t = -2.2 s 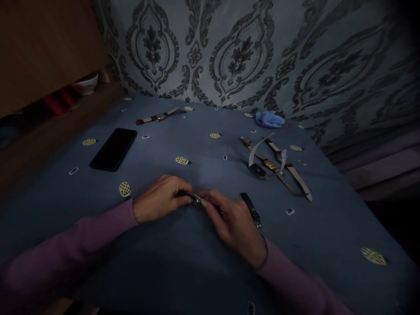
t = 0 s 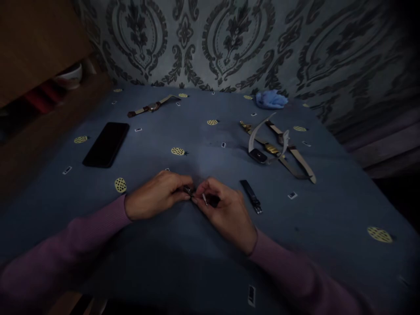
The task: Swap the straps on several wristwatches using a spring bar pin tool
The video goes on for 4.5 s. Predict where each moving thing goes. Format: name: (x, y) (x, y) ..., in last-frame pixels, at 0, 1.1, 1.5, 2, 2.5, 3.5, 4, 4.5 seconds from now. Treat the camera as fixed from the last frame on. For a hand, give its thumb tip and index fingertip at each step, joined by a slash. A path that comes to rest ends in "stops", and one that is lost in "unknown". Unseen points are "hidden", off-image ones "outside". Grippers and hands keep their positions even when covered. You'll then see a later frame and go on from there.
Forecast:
thin metal spring bar tool: (205, 199) (195, 197) stops
left hand: (188, 196)/(189, 201) (188, 194)/(187, 195) (187, 194)/(186, 196) (188, 193)/(186, 195) (185, 190)/(187, 193) (186, 190)/(187, 192) (186, 195)/(185, 199) (186, 195)/(181, 198)
right hand: (197, 197)/(198, 201) (200, 199)/(199, 208) (200, 199)/(202, 210) (198, 198)/(201, 212) (198, 199)/(194, 204) (198, 197)/(199, 203) (197, 199)/(200, 206) (199, 201)/(200, 208)

